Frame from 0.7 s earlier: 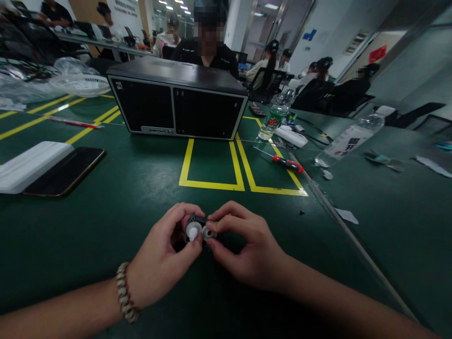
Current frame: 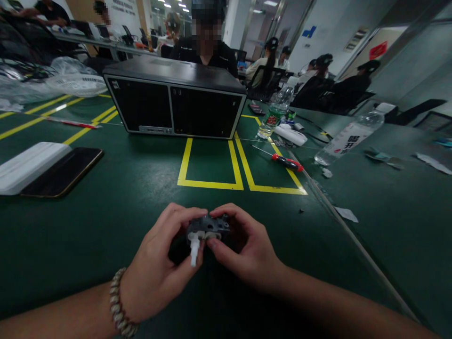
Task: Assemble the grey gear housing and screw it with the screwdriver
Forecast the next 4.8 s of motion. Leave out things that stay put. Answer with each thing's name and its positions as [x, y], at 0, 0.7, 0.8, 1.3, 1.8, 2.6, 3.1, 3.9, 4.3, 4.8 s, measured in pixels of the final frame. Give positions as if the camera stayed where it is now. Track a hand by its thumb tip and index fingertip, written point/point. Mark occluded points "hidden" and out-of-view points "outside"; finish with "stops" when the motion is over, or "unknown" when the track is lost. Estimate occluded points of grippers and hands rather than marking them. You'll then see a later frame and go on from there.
left hand: [198, 241]/[208, 217] [197, 243]/[208, 224] [196, 243]/[207, 225] [196, 243]/[207, 225] [198, 240]/[209, 217] [191, 235]/[205, 213] [191, 238]/[206, 218] [194, 239]/[206, 226] [197, 234]/[205, 224] [198, 237]/[205, 228]
right hand: [210, 242]/[211, 218] [208, 244]/[209, 221] [209, 244]/[210, 222] [207, 244]/[209, 222] [206, 247]/[208, 221] [207, 241]/[204, 220] [204, 237]/[205, 223] [212, 246]/[213, 228] [217, 245]/[216, 215] [217, 247]/[214, 217]

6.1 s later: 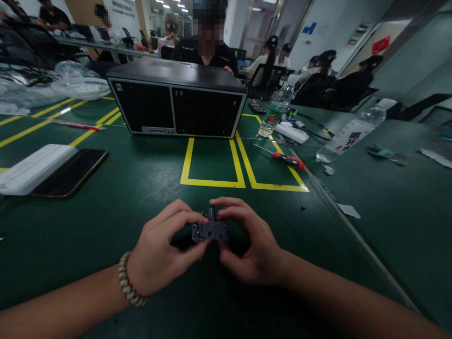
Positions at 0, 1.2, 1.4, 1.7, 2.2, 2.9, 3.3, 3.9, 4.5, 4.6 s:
grey gear housing with white gears: [210, 230] [210, 226] [209, 226] [209, 225] [208, 229] [215, 221] [214, 222] stops
left hand: [204, 231]/[208, 221] [205, 229]/[207, 219] [205, 230]/[207, 220] [205, 230]/[206, 220] [204, 217]/[205, 211] [208, 237]/[210, 201] [209, 238]/[212, 209] [203, 231]/[209, 212] [199, 225]/[205, 219] [198, 225]/[206, 219]
right hand: [224, 243]/[217, 215] [222, 239]/[221, 219] [222, 239]/[221, 219] [221, 237]/[220, 217] [215, 242]/[210, 208] [221, 233]/[218, 214] [223, 237]/[214, 221] [220, 243]/[219, 220] [221, 241]/[213, 225] [221, 241]/[212, 225]

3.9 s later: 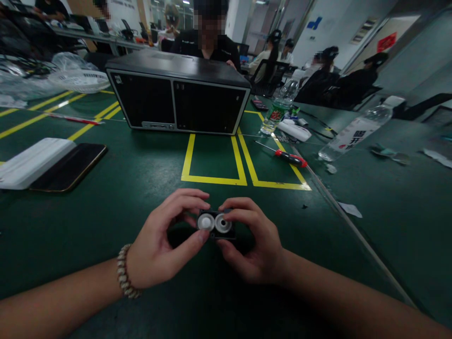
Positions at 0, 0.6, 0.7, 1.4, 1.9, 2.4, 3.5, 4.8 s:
grey gear housing with white gears: [215, 224] [214, 221] [214, 221] [211, 227] [211, 228] [214, 228] [217, 236] [218, 237]
left hand: [204, 229]/[211, 210] [201, 223]/[207, 217] [200, 222]/[207, 217] [199, 226]/[208, 224] [200, 225]/[208, 225] [199, 232]/[210, 228] [200, 244]/[213, 235] [209, 250]/[224, 232]
right hand: [222, 242]/[221, 218] [223, 240]/[215, 223] [223, 239]/[214, 223] [218, 242]/[207, 229] [218, 242]/[207, 232] [219, 236]/[216, 204] [218, 246]/[212, 227] [224, 221]/[214, 217]

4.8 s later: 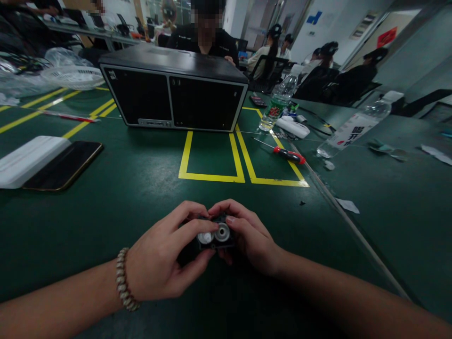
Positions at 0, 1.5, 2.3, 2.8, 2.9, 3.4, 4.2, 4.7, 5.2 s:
grey gear housing with white gears: [215, 234] [210, 214] [214, 213] [213, 214] [213, 214] [213, 214] [212, 229] [213, 233] [213, 235]
left hand: [205, 247]/[221, 228] [201, 222]/[208, 195] [205, 230]/[214, 216] [205, 229]/[211, 219] [205, 228]/[210, 218] [207, 229]/[209, 218] [205, 244]/[204, 220] [207, 249]/[203, 226] [209, 250]/[205, 231]
right hand: [221, 217]/[211, 214] [228, 222]/[217, 201] [216, 238]/[228, 230] [216, 238]/[228, 231] [216, 238]/[228, 231] [218, 241]/[228, 232] [224, 219]/[216, 211] [227, 220]/[218, 217] [227, 223]/[222, 220]

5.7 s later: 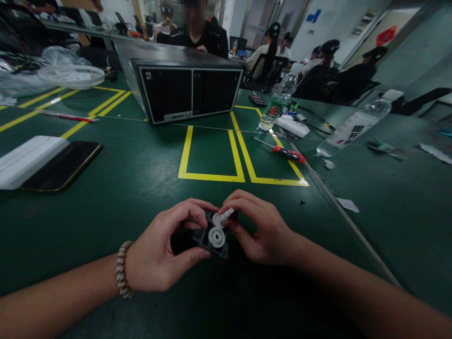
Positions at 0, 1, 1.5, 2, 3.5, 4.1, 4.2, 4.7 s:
grey gear housing with white gears: [214, 234] [213, 238] [211, 230] [210, 232] [207, 229] stops
left hand: [209, 251]/[206, 231] [209, 253]/[219, 239] [204, 241]/[216, 219] [197, 224]/[210, 223] [204, 234]/[218, 215] [203, 232]/[216, 219] stops
right hand: [228, 222]/[221, 219] [224, 225]/[221, 220] [224, 223]/[223, 215] [227, 227]/[221, 222] [217, 234]/[217, 237] [214, 235]/[215, 243] stops

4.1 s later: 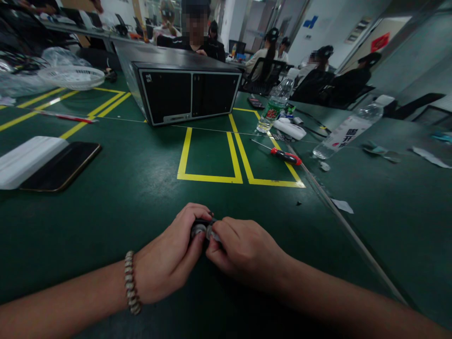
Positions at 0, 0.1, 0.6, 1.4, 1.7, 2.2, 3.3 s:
right hand: [212, 234]/[213, 243] [212, 234]/[213, 243] [213, 232]/[212, 240] [213, 248]/[215, 225] [210, 252]/[211, 232] [212, 248]/[205, 243] [207, 263]/[207, 248]

